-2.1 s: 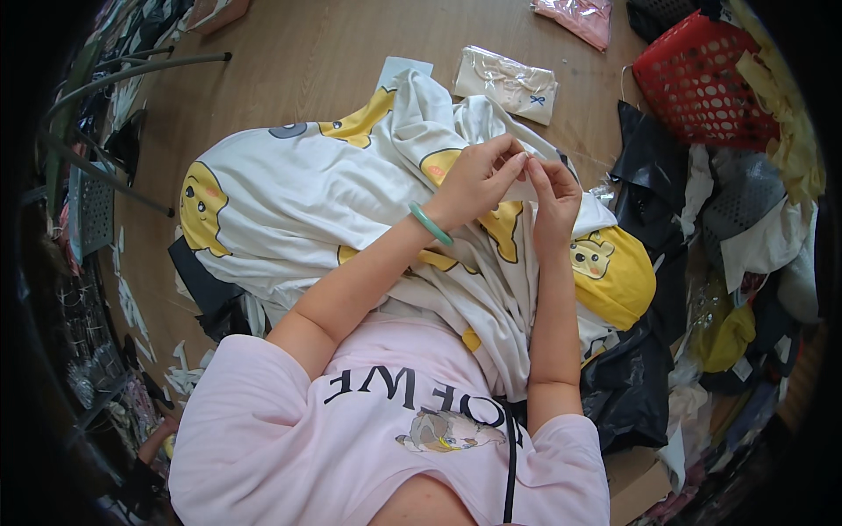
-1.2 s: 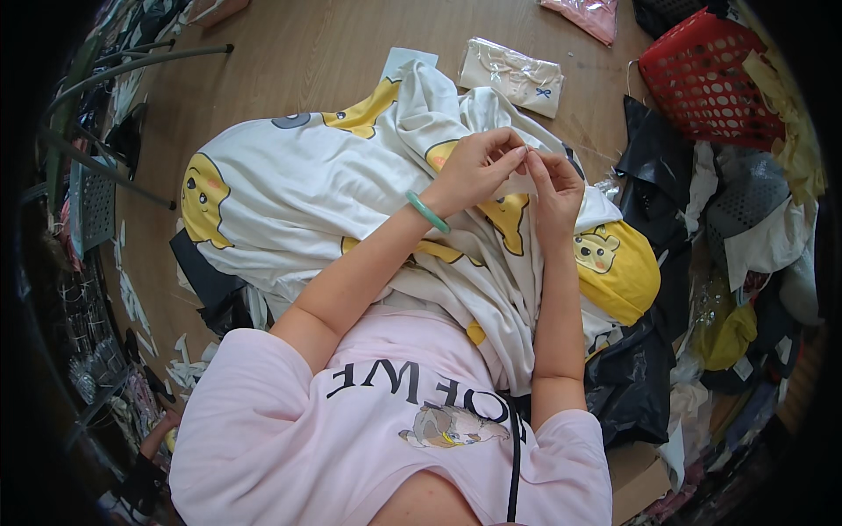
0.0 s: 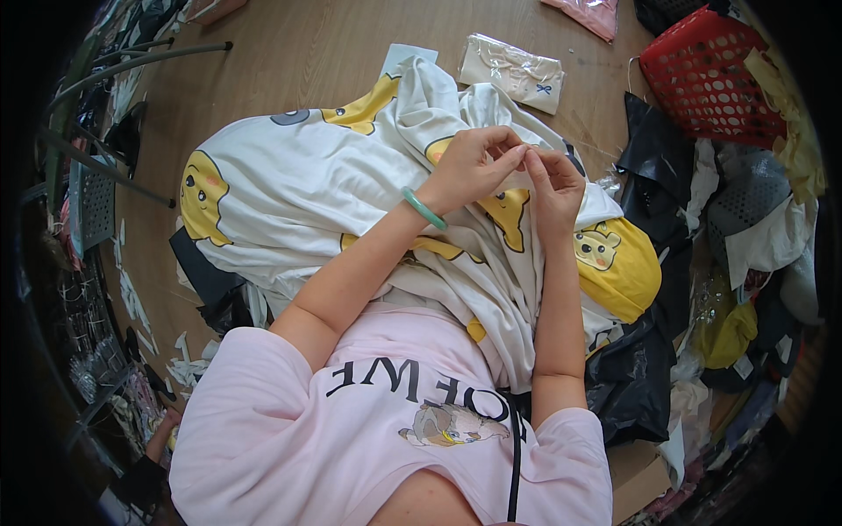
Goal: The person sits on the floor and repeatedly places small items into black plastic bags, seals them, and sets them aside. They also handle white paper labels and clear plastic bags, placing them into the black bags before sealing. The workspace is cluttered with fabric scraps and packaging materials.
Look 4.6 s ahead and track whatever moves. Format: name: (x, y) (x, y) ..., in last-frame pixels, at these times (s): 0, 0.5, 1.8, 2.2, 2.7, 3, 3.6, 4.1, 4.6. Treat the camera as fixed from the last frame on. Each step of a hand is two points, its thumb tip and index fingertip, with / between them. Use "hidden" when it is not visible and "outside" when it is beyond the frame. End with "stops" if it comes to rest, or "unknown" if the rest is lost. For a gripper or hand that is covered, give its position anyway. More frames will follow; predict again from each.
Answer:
white printed label: (528, 146) (526, 146) (543, 168) (569, 158) (624, 190) (583, 157) (631, 67) (575, 67) (476, 65)
label backing paper: hidden hidden (532, 165) (379, 72) hidden hidden hidden hidden hidden
left hand: (524, 153)/(524, 156) (523, 153)/(521, 155) (519, 163)/(523, 168) (348, 76)/(358, 78) (330, 32)/(327, 37) (482, 50)/(455, 37) (481, 114)/(483, 102) (480, 124)/(489, 114) (483, 141)/(501, 119)
right hand: (530, 158)/(526, 151) (527, 158)/(523, 151) (568, 155)/(542, 141) (601, 169)/(584, 155) (622, 168)/(602, 147) (582, 145)/(564, 140) (632, 79)/(632, 88) (583, 68)/(583, 81) (472, 59)/(508, 80)

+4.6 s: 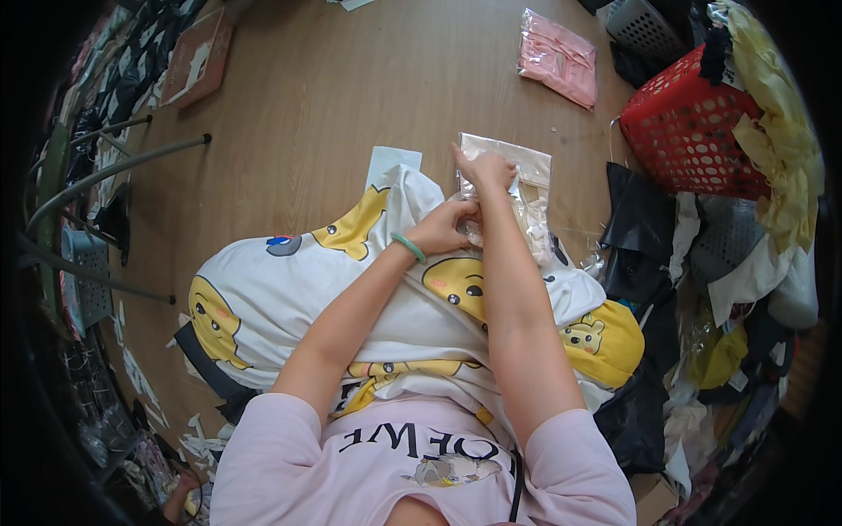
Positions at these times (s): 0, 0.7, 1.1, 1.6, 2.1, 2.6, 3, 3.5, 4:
cream garment in clear bag: (513, 195) (515, 164) (504, 176) (515, 180) stops
black plastic mailing bag: (639, 224) (639, 224) (639, 224) (639, 224) (639, 224) (627, 213) (512, 204) (447, 185) (416, 177)
left hand: (474, 246)/(490, 221) (481, 124)/(463, 124) (468, 150)/(456, 128) (478, 174)/(486, 149) (472, 216)/(479, 184) (474, 214)/(477, 196) (456, 202)/(459, 203) (394, 198)/(396, 193) (366, 175)/(359, 165)
right hand: (457, 148)/(493, 162) (536, 155)/(563, 138) (508, 185)/(522, 159) (525, 179)/(526, 167) (662, 254)/(662, 266) (653, 202)/(653, 201) (465, 253)/(469, 239) (515, 203)/(514, 200) (476, 206)/(481, 196)

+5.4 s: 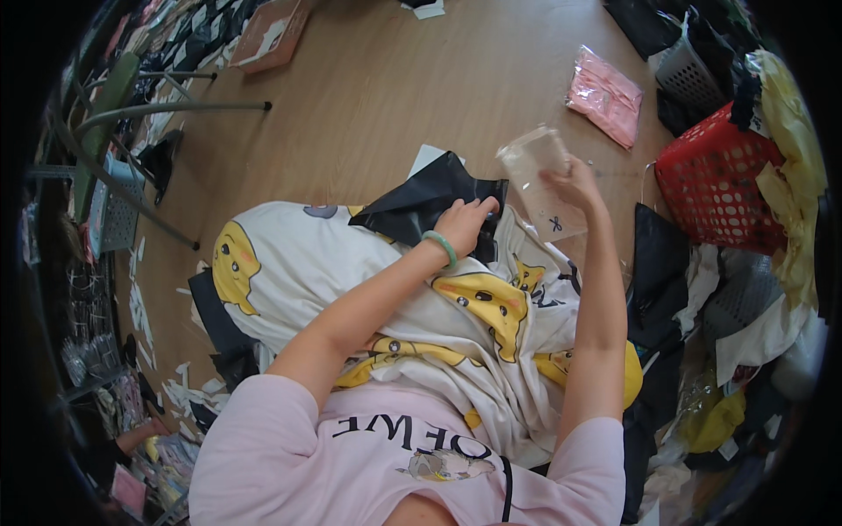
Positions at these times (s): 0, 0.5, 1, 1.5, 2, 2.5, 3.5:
cream garment in clear bag: (542, 184) (504, 264) (516, 266) (523, 254) (541, 262) (539, 269) (523, 267)
black plastic mailing bag: (432, 205) (428, 198) (436, 173) (472, 159) (485, 157) (490, 160) (491, 173)
left hand: (473, 225)/(492, 208) (496, 235)/(503, 217) (487, 206)/(497, 188) (478, 185)/(506, 167) (507, 201)/(538, 178) (514, 214)/(563, 194) (488, 229)/(464, 202)
right hand: (542, 176)/(548, 166) (510, 244)/(508, 229) (524, 233)/(516, 225) (535, 224)/(539, 220) (554, 228)/(557, 214) (550, 217)/(559, 209) (547, 222)/(542, 230)

